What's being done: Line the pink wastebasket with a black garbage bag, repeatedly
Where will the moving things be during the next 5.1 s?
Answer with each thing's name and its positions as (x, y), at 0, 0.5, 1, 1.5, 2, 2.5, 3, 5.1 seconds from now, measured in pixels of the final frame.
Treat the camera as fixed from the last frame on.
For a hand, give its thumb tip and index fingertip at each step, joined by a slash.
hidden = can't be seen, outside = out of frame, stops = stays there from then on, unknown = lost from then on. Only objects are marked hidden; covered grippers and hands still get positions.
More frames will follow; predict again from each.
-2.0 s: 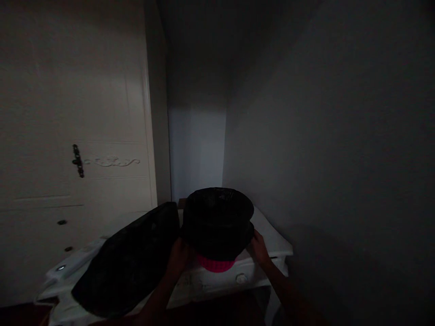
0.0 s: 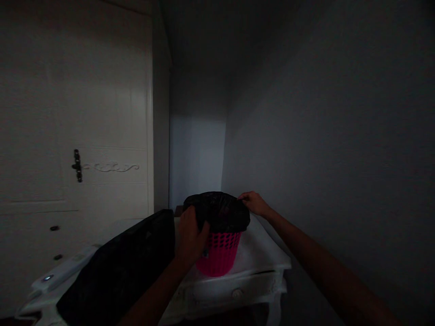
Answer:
black garbage bag: (217, 212) (220, 210) (214, 207) (210, 205) (218, 208) (211, 203) (212, 206) (220, 209)
left hand: (203, 219)/(201, 210) (214, 222)/(216, 224) (220, 220)/(219, 225) (224, 224)/(224, 227) (196, 216)/(194, 209) (183, 198)/(179, 195) (204, 213)/(199, 186) unknown
right hand: (244, 202)/(235, 202) (239, 201)/(233, 201) (220, 187)/(213, 189) (191, 177)/(188, 181) (253, 170)/(250, 171) (232, 193)/(228, 177) (217, 202)/(216, 184) (250, 182)/(245, 173)

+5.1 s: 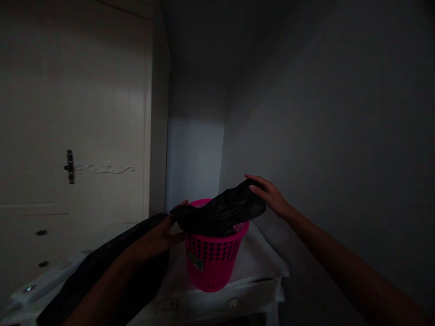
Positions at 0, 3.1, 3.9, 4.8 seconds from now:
black garbage bag: (217, 214) (213, 218) (213, 222) (213, 224)
right hand: (249, 186)/(244, 177) (205, 189)/(202, 190) (208, 210)/(205, 210) (210, 213)/(202, 197)

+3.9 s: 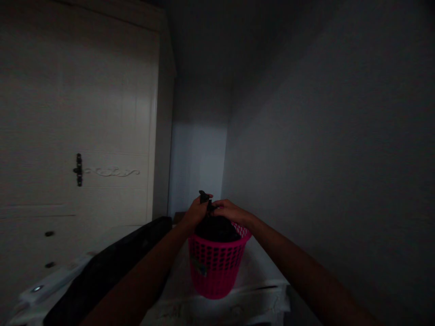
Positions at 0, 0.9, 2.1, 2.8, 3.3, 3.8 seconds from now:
right hand: (210, 214)/(207, 214) (213, 218)/(205, 201) (216, 221)/(205, 212) (216, 214)/(213, 206) (234, 216)/(234, 220) (219, 236)/(214, 223)

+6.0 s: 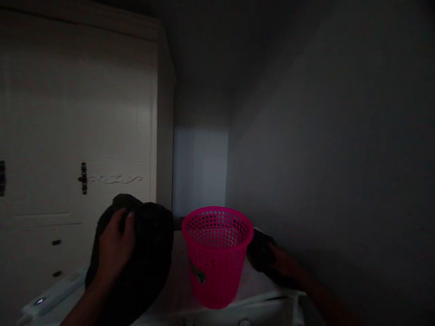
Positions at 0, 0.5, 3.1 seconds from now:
black garbage bag: (265, 255) (274, 266) (274, 266)
black garbage bag: (135, 254) (186, 196) (214, 239)
left hand: (132, 215)/(130, 210) (224, 196)/(223, 178) (220, 224)/(222, 214)
right hand: (269, 258)/(265, 246) (232, 221)/(231, 197) (234, 218)/(235, 206)

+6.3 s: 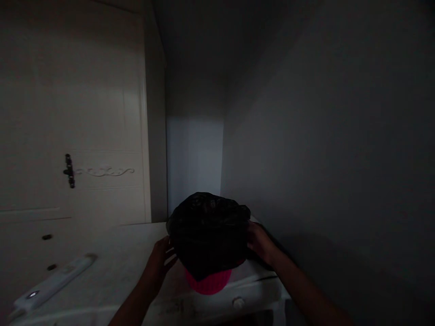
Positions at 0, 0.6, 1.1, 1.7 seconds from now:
left hand: (170, 237)/(171, 239) (179, 261)/(175, 252) (208, 247)/(209, 229) (208, 238)/(210, 232)
right hand: (244, 227)/(238, 223) (242, 244)/(245, 226) (236, 204)/(233, 199) (221, 202)/(220, 200)

